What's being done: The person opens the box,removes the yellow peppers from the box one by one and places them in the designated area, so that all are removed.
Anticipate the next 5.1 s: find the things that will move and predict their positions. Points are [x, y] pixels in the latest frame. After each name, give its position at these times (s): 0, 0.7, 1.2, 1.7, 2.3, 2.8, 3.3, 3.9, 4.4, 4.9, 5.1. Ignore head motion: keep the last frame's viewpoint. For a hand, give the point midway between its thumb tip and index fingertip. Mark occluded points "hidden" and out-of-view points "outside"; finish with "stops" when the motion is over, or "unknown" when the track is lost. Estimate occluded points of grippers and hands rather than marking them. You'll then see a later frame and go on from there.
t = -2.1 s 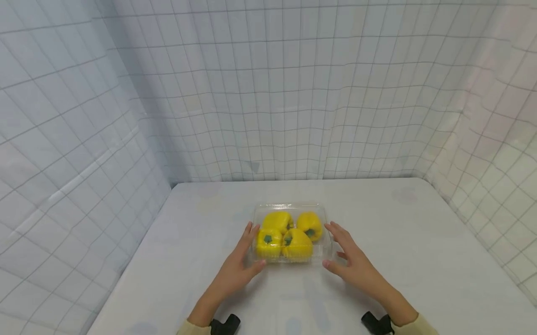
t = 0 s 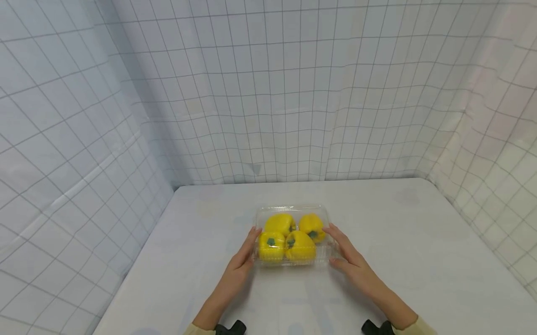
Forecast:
clear plastic clamshell box: [293, 236] [293, 237] [292, 238] [292, 237] [291, 235] [290, 233] [291, 229] [290, 226] [292, 222] stops
left hand: [249, 243] [248, 242] [248, 242] [244, 237] [243, 228] [242, 220] [244, 213] [246, 208] stops
right hand: [318, 243] [318, 243] [319, 242] [321, 237] [321, 226] [322, 216] [321, 207] [317, 201] stops

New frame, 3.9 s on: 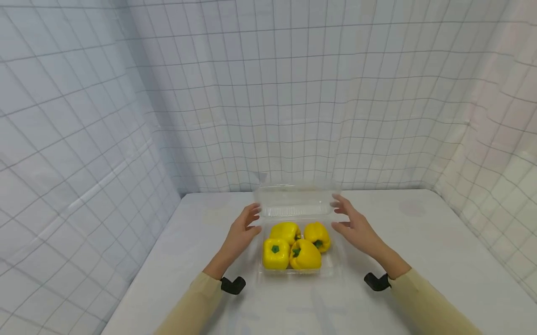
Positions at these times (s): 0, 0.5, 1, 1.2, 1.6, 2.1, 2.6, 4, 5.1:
left hand: [252, 214] [254, 214] [255, 213] [255, 212] [255, 214] [256, 217] [253, 217] [251, 237] [253, 241]
right hand: [323, 209] [321, 209] [319, 209] [319, 210] [319, 212] [319, 213] [320, 213] [297, 238] [287, 253]

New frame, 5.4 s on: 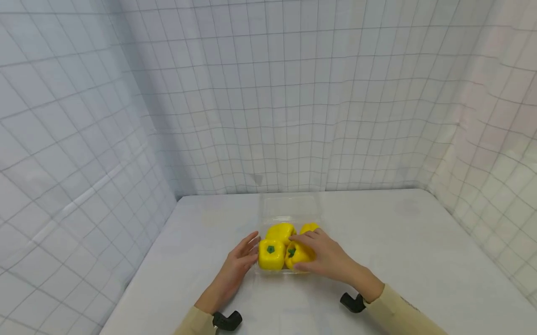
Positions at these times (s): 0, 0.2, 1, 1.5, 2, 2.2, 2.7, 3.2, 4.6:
yellow bell pepper: [300, 255] [299, 255] [299, 254] [304, 247] [308, 241] [309, 238] [316, 228] [322, 221] [336, 213]
right hand: [283, 253] [282, 253] [284, 251] [288, 244] [292, 238] [293, 235] [301, 227] [310, 218] [327, 208]

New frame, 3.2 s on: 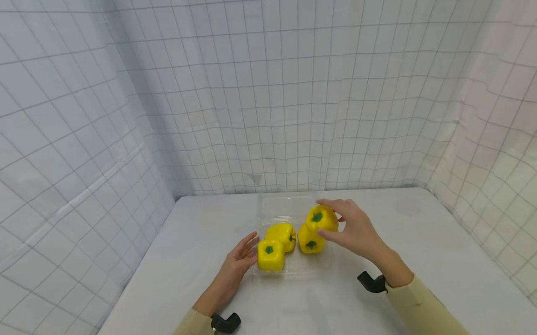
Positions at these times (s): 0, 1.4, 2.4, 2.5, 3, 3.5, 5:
yellow bell pepper: [321, 221] [335, 213] [340, 217] [341, 218] [342, 222] stops
right hand: [309, 218] [326, 208] [333, 210] [333, 211] [335, 215] [335, 216] [335, 208]

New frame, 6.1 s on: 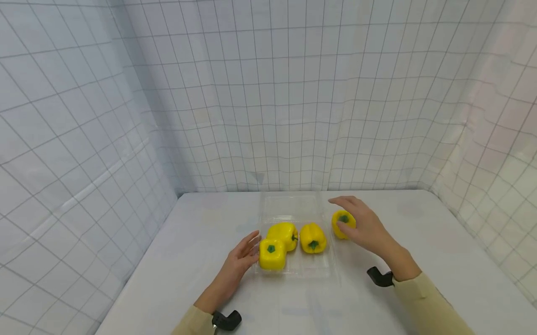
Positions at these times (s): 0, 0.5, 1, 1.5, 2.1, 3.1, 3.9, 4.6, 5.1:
right hand: [325, 213] [312, 225] [306, 239] [305, 241] [303, 245] stops

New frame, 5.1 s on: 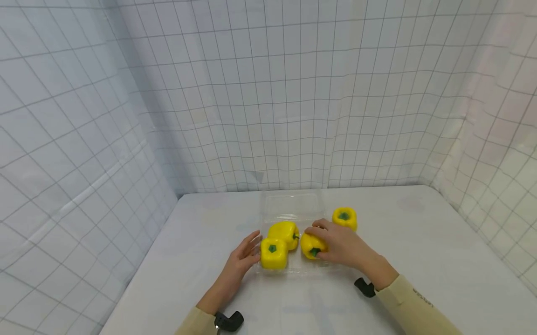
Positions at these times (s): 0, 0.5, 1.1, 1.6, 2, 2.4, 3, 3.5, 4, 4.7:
yellow bell pepper: [314, 245] [314, 243] [317, 237] [318, 234] [316, 237] [323, 235] [332, 230] [342, 224] [350, 225] [359, 232]
right hand: [302, 245] [302, 243] [305, 237] [307, 234] [305, 237] [310, 235] [320, 230] [330, 225] [338, 224] [346, 226]

